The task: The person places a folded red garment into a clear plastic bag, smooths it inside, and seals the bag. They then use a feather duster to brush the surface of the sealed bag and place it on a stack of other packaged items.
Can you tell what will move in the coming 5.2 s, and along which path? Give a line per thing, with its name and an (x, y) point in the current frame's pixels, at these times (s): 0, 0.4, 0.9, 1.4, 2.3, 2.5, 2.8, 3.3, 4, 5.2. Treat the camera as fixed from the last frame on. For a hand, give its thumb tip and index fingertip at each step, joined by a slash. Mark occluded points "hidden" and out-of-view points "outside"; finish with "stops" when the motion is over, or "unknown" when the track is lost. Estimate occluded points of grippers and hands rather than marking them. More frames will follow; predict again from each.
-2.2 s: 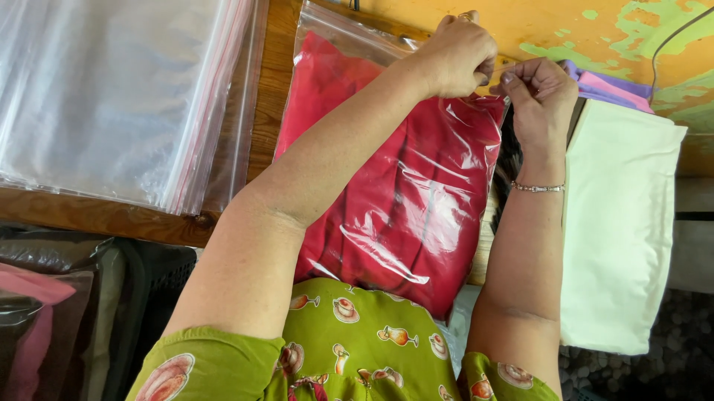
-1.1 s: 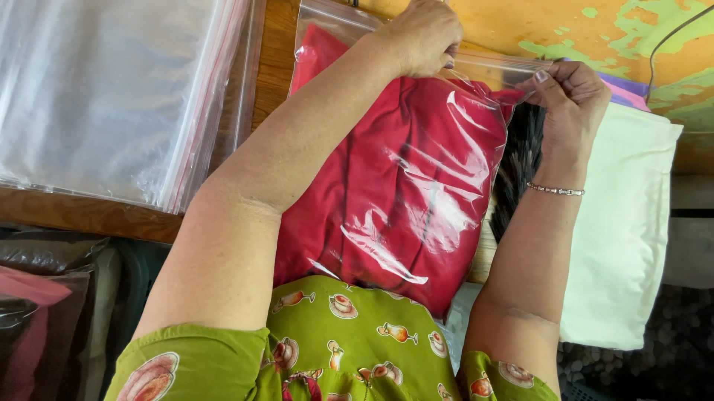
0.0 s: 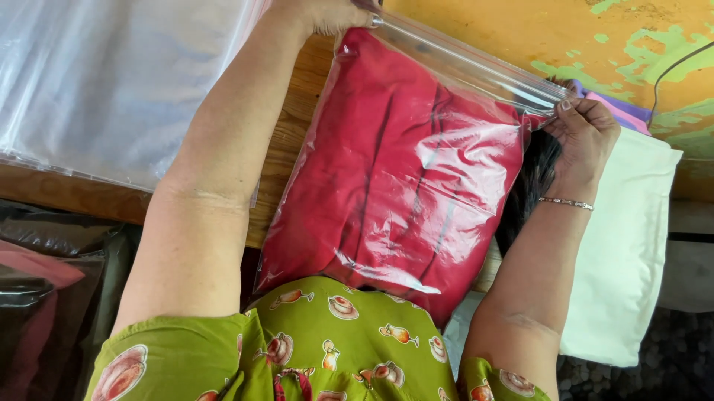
clear zip bag with red garment: (399, 173) (400, 172) (403, 170) (402, 187) (411, 177) (413, 168) (414, 166) (418, 157) (415, 161) (403, 185)
black feather duster: (529, 187) (529, 187) (529, 187) (529, 187) (529, 187) (529, 187) (535, 195) (390, 237) (503, 198) (440, 199)
left hand: (376, 25)/(379, 19) (378, 18)/(366, 9) (371, 16)/outside (423, 121)/(414, 75) (376, 118)/(355, 75) (381, 126)/(356, 68) (404, 206)/(395, 150) (394, 206)/(390, 158) (400, 206)/(391, 154) (409, 218)/(379, 160)
right hand: (561, 103)/(565, 110) (559, 103)/(564, 109) (567, 99)/(569, 111) (438, 133)/(466, 103) (491, 177)/(507, 154) (530, 190)/(546, 179) (524, 229)/(536, 222) (452, 244)/(442, 216) (511, 221)/(512, 199) (469, 240)/(468, 214)

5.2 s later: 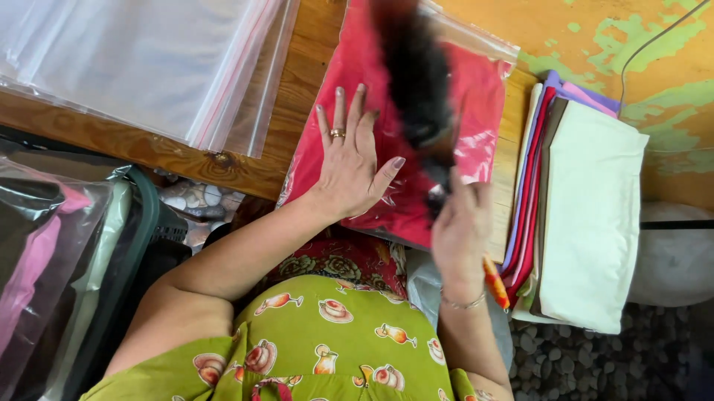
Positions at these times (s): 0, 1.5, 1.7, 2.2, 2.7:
black feather duster: (433, 139) (476, 157) (532, 172) (525, 156) (481, 185)
left hand: (405, 160)/(377, 111) (372, 131)/(330, 82) (376, 130)/(329, 76) (373, 100)/(324, 71) (364, 89)/(347, 79)
right hand: (458, 198)/(457, 172) (493, 203)/(492, 183) (540, 203)/(544, 185) (515, 173)/(540, 164) (453, 202)/(474, 211)

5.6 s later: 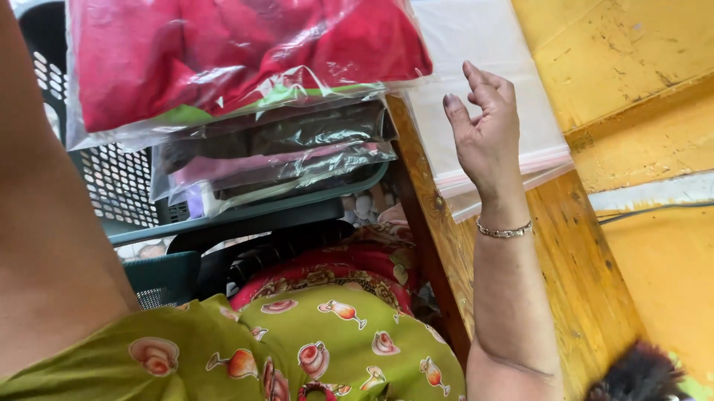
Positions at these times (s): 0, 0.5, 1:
right hand: (448, 95)/(467, 61) (506, 219)/(523, 199) (551, 283)/(568, 274)

